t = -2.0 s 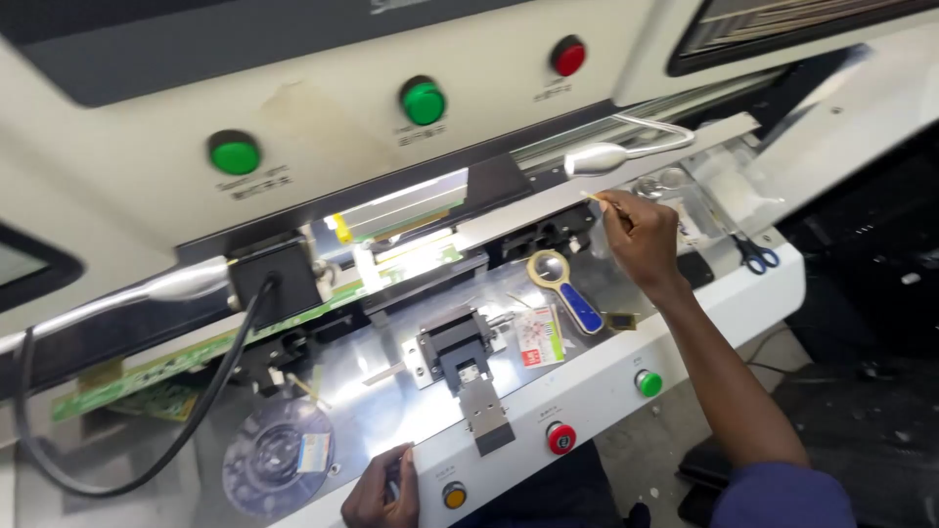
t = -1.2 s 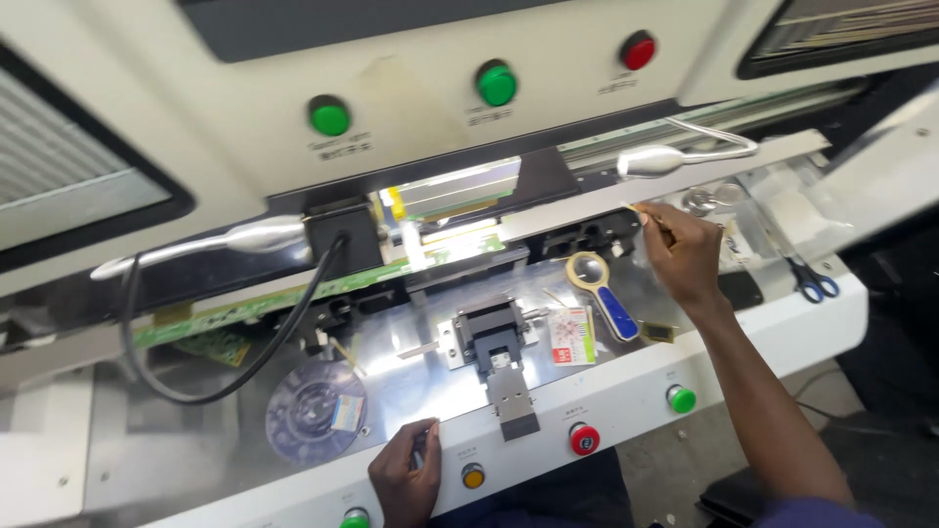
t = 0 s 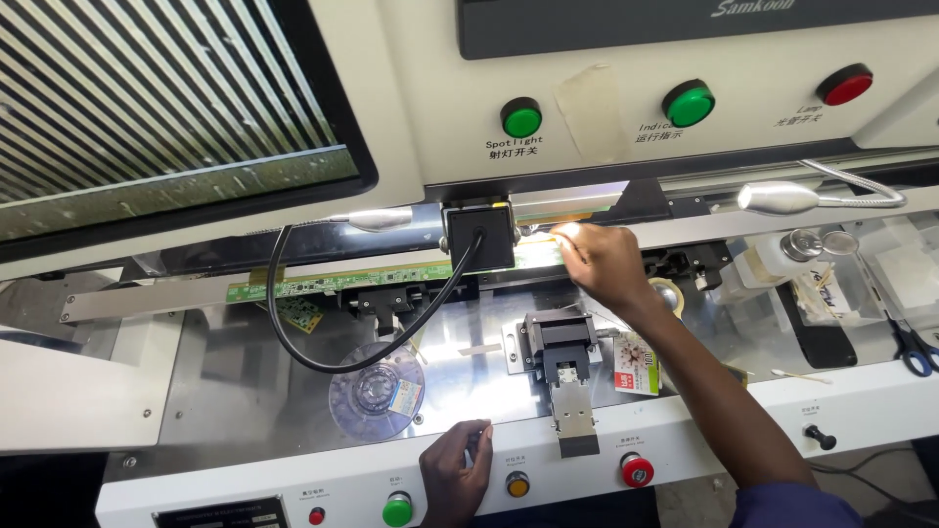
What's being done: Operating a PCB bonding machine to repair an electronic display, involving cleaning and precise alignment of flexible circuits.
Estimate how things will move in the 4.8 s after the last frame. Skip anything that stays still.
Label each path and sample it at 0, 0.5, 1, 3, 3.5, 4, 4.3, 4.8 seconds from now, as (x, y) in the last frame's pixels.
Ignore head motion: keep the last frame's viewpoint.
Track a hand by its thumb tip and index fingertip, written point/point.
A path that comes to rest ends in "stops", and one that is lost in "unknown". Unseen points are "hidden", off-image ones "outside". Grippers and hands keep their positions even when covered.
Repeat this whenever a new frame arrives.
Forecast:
wooden cotton swab: (546, 236) (564, 235) (557, 235) hidden hidden (671, 355) (676, 361) (674, 330)
right hand: (565, 243)/(551, 234) (592, 237)/(578, 236) (589, 237)/(576, 234) unknown

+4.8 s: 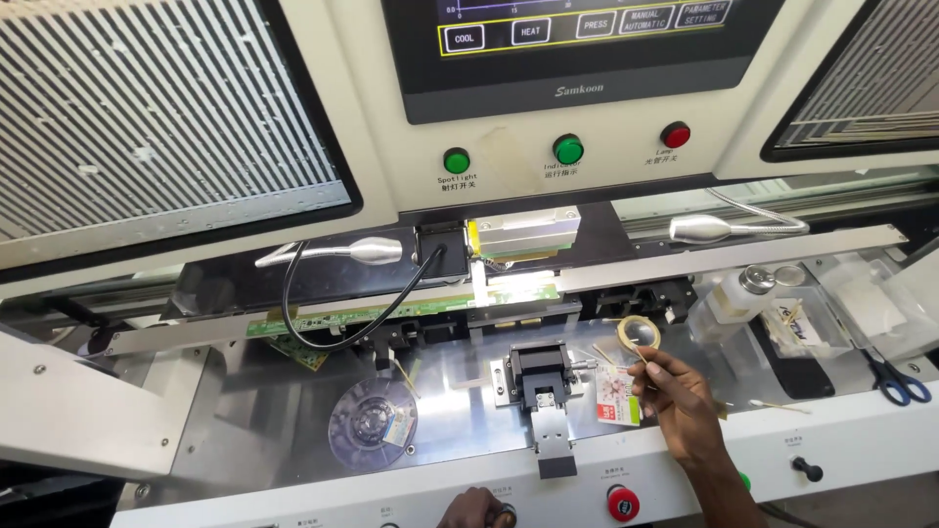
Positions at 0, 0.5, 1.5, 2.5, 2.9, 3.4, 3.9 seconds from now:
wooden cotton swab: (640, 353) (629, 274) (614, 223) stops
right hand: (652, 369)/(639, 350) (626, 285)/(618, 281) (603, 221)/(606, 244) (603, 222)/(590, 232) (604, 223)/(590, 234) (605, 222)/(592, 232) (600, 216)/(587, 225)

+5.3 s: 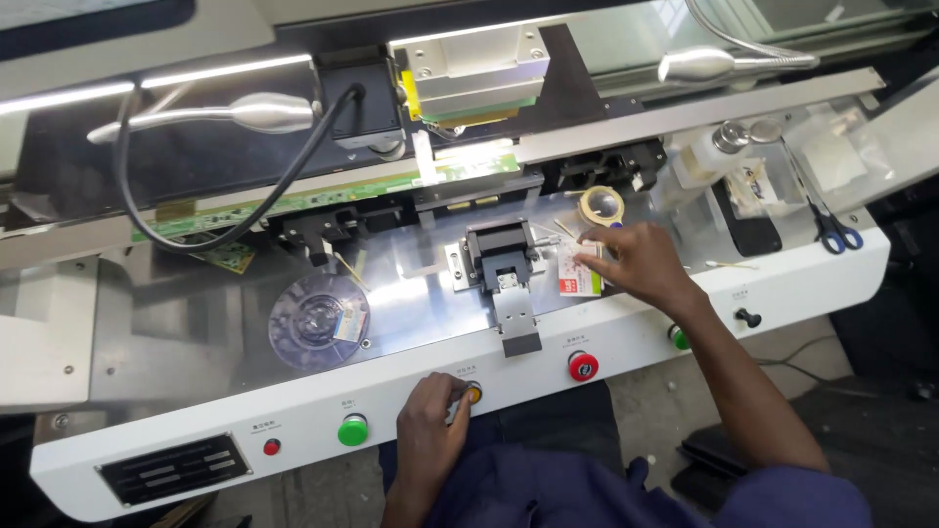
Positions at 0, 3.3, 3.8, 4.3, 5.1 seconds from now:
wooden cotton swab: (590, 243) hidden (582, 125) (608, 65) (592, 77)
red and white plastic swab packet: (580, 270) (467, 132) stops
right hand: (576, 260)/(578, 241) (519, 150)/(510, 154) (588, 105)/(565, 114) (597, 61)/(612, 98) (583, 71)/(593, 95)

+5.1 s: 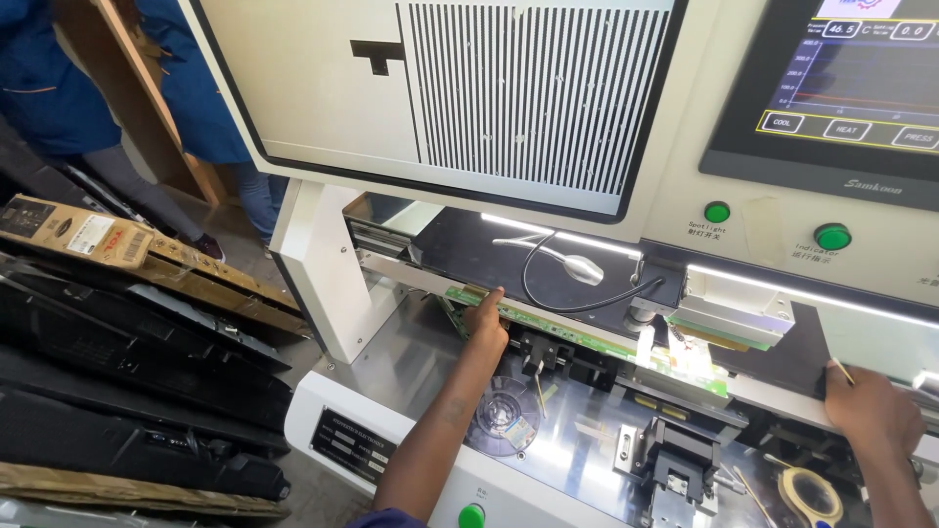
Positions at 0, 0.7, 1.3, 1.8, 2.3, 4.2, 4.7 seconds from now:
wooden cotton swab: (844, 371) (843, 370) (842, 370) (842, 370) (842, 369) (875, 367) (874, 365)
left hand: (503, 289)/(484, 304) (502, 288)/(487, 302) (502, 288)/(481, 304) (503, 287)/(483, 302) (502, 288)/(487, 301) (497, 289)/(506, 311) (498, 285)/(506, 296)
right hand: (835, 361)/(840, 387) (836, 360)/(842, 380) (835, 360)/(841, 389) (835, 360)/(837, 386) (835, 358)/(839, 383) (870, 368)/(867, 387) (870, 367)/(867, 386)

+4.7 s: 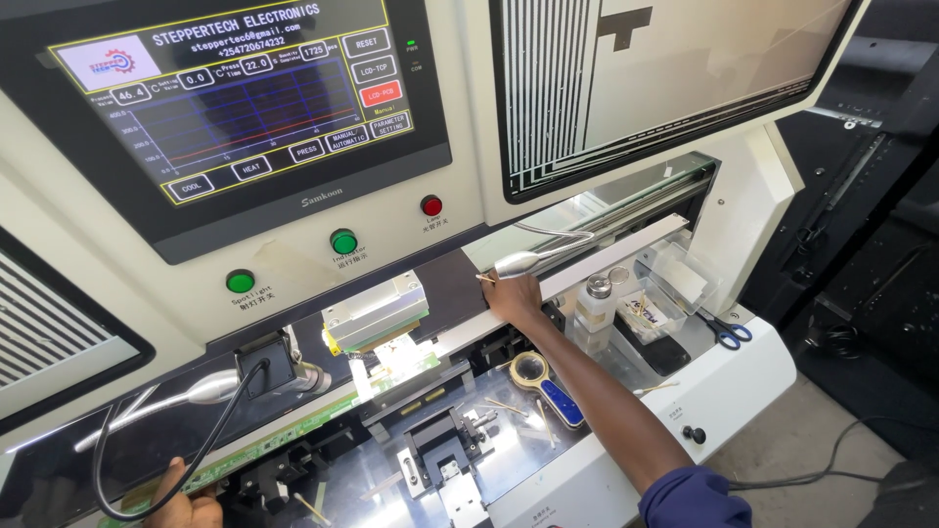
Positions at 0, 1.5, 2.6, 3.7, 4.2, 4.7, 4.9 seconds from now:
wooden cotton swab: (486, 277) (429, 391) hidden (396, 360) (518, 323) (610, 295) (609, 297)
red and white plastic swab packet: (399, 359) (401, 366) (508, 401) (512, 414) stops
display panel with long green circuit board: (286, 434) (264, 440) stops
left hand: (172, 457)/(198, 454) outside outside outside outside outside outside
right hand: (484, 280)/(493, 292) (414, 390)/(409, 365) (545, 419)/(529, 405) (396, 364)/(395, 362) (506, 320)/(505, 316) (604, 294)/(602, 287) (603, 297)/(602, 288)

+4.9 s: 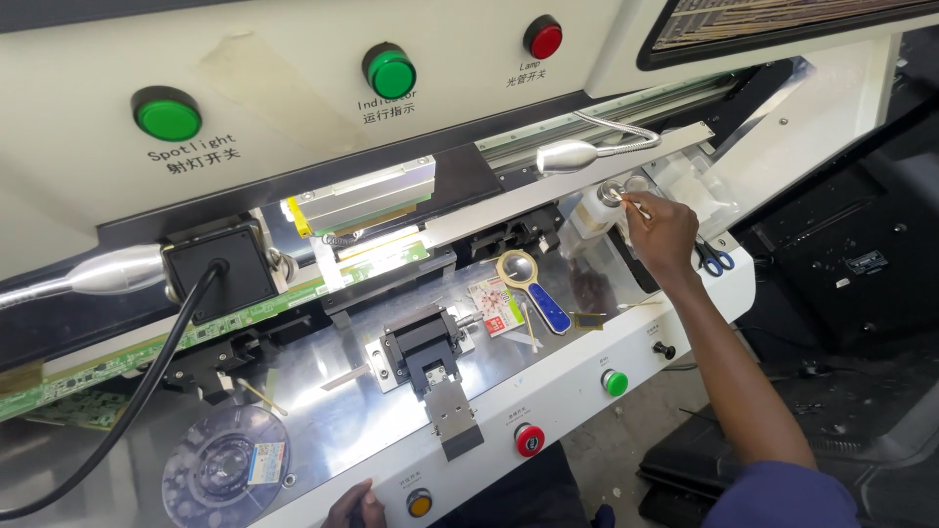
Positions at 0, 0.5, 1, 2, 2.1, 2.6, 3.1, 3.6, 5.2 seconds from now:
wooden cotton swab: (632, 205) (631, 202) (401, 246) (381, 247) (378, 246) (390, 243) (384, 246) (373, 247) (395, 239)
right hand: (626, 203)/(627, 193) (623, 202)/(623, 190) (400, 249)/(400, 255) (386, 252)/(383, 252) (382, 252)/(378, 253) (409, 239)/(403, 241) (393, 247)/(387, 248) (373, 255)/(372, 259) (423, 236)/(412, 235)

